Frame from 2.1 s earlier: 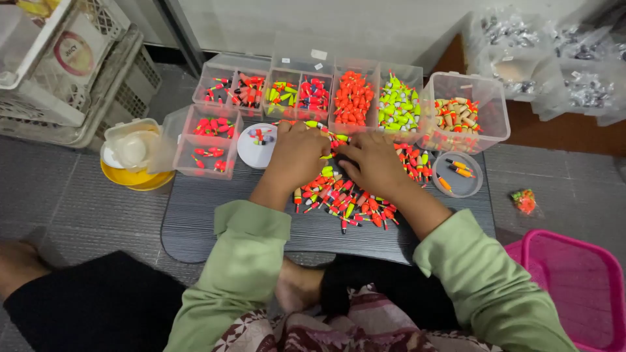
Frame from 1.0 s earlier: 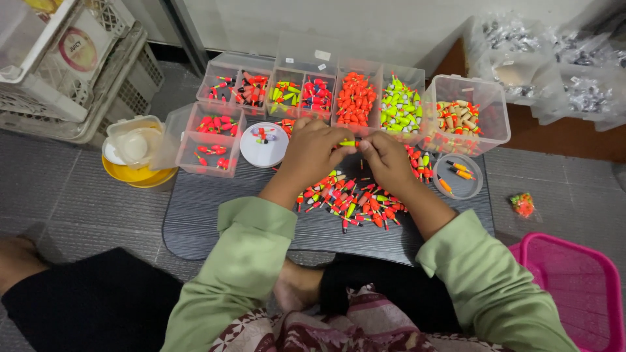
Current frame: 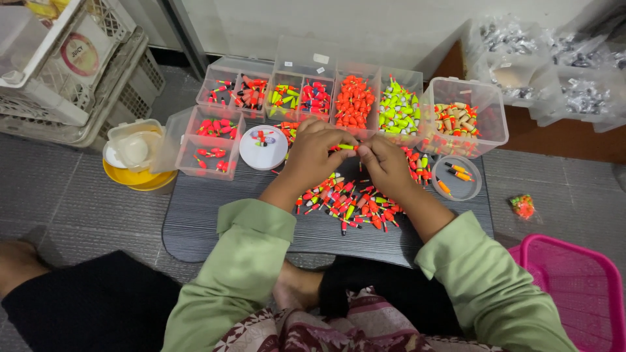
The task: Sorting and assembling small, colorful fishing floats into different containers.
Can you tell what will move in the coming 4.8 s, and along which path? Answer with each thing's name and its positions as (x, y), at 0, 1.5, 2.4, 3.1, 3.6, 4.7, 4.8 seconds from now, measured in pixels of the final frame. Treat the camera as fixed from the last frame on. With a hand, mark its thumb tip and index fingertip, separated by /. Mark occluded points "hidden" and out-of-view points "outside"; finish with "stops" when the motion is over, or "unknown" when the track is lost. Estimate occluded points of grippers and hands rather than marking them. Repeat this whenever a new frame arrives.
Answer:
yellow and white float: hidden hidden hidden (330, 177) (332, 168) (348, 150) (350, 150)
left hand: (355, 153)/(354, 141) (351, 146)/(348, 144) (350, 151)/(350, 143) (318, 130)/(320, 113) (322, 167)/(323, 159) (340, 156)/(337, 155) (339, 154)/(336, 154)
right hand: (362, 147)/(360, 155) (359, 146)/(360, 154) (362, 146)/(360, 153) (334, 183)/(337, 173) (339, 173)/(338, 162) (351, 151)/(355, 148) (345, 158)/(351, 143)

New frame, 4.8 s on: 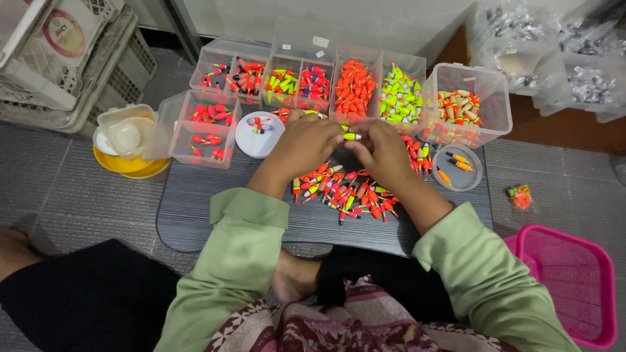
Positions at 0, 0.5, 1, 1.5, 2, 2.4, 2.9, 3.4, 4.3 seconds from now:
left hand: (340, 142)/(337, 141) (340, 142)/(340, 139) (341, 141)/(340, 142) (340, 143)/(338, 141) (342, 139)/(339, 140) (342, 140)/(340, 139) (344, 140)/(341, 139) (344, 139)/(342, 138) (336, 130)/(338, 120)
right hand: (345, 145)/(352, 130) (348, 143)/(353, 132) (349, 140)/(353, 132) (348, 142)/(352, 133) (345, 144)/(352, 128) (347, 146)/(352, 132) (351, 140)/(354, 135) (347, 144)/(352, 130) (333, 172)/(335, 164)

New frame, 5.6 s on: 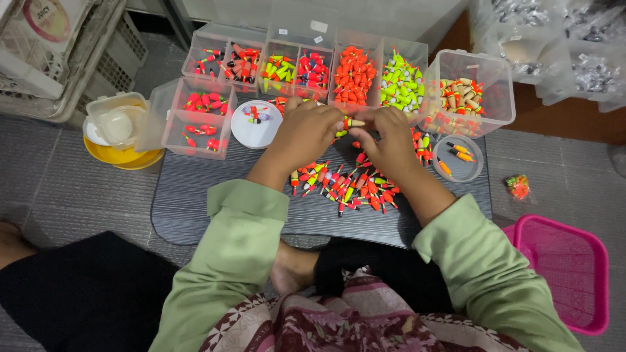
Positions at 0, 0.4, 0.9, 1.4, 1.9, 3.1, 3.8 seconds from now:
left hand: (338, 127)/(338, 126) (337, 126)/(336, 124) (342, 127)/(339, 126) (340, 123)/(337, 125) (341, 125)/(341, 124) (336, 149)/(328, 138) (356, 147)/(354, 133)
right hand: (350, 130)/(357, 119) (348, 132)/(354, 117) (354, 128)/(358, 123) (349, 132)/(358, 122) (353, 130)/(358, 124) (458, 85)/(475, 81) (361, 134)/(366, 135)

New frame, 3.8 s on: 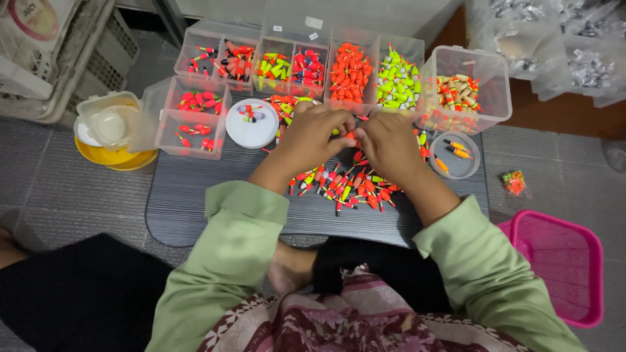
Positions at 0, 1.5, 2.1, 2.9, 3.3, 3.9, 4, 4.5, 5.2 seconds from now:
left hand: (353, 145)/(350, 130) (353, 132)/(353, 122) (357, 131)/(358, 117) (357, 134)/(356, 116) (354, 128)/(354, 117) (354, 131)/(351, 119) (354, 132)/(353, 120) (348, 124)/(346, 110) (349, 136)/(347, 126)
right hand: (357, 132)/(363, 132) (362, 125)/(364, 133) (363, 123)/(365, 131) (363, 122)/(363, 131) (362, 121)/(363, 131) (363, 122)/(363, 131) (363, 122)/(363, 130) (377, 107)/(365, 121) (352, 146)/(353, 133)

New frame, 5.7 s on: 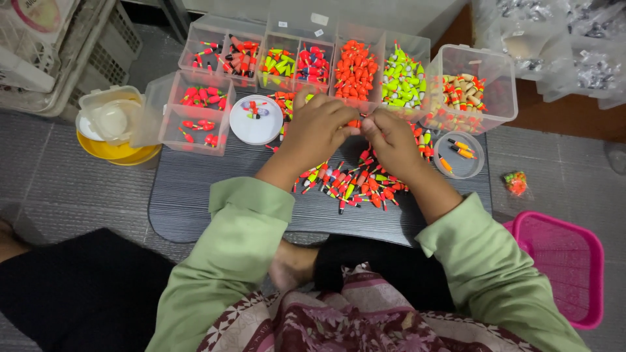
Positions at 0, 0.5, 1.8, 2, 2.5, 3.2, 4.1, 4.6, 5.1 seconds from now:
left hand: (358, 130)/(355, 116) (358, 125)/(358, 113) (360, 124)/(357, 111) (361, 122)/(357, 110) (357, 118)/(356, 109) (345, 113)/(341, 89) (353, 135)/(351, 129) (356, 126)/(354, 116) (356, 128)/(356, 113)
right hand: (365, 122)/(364, 132) (368, 116)/(368, 130) (366, 115)/(364, 128) (368, 113)/(364, 123) (365, 115)/(361, 121) (387, 106)/(377, 91) (364, 137)/(362, 130) (368, 124)/(364, 128) (366, 122)/(362, 128)

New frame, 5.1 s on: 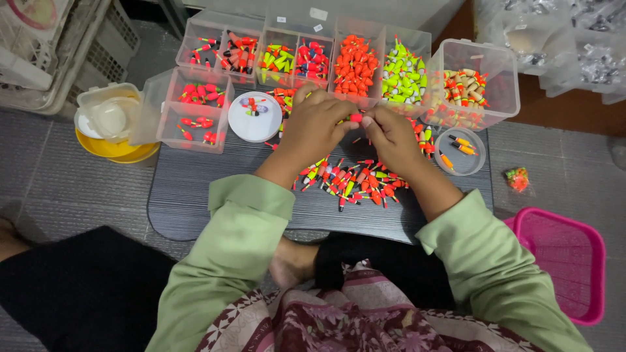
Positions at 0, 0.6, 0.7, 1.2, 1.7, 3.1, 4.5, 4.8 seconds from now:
left hand: (356, 124)/(356, 109) (357, 119)/(355, 108) (358, 119)/(359, 107) (356, 116)/(359, 108) (265, 105)/(293, 75) (345, 124)/(342, 121) (353, 121)/(351, 105) (352, 120)/(350, 108)
right hand: (365, 118)/(361, 124) (366, 117)/(361, 123) (366, 117)/(362, 124) (367, 118)/(364, 125) (359, 126)/(354, 126) (354, 126)/(354, 129) (367, 114)/(364, 130) (364, 115)/(359, 129)

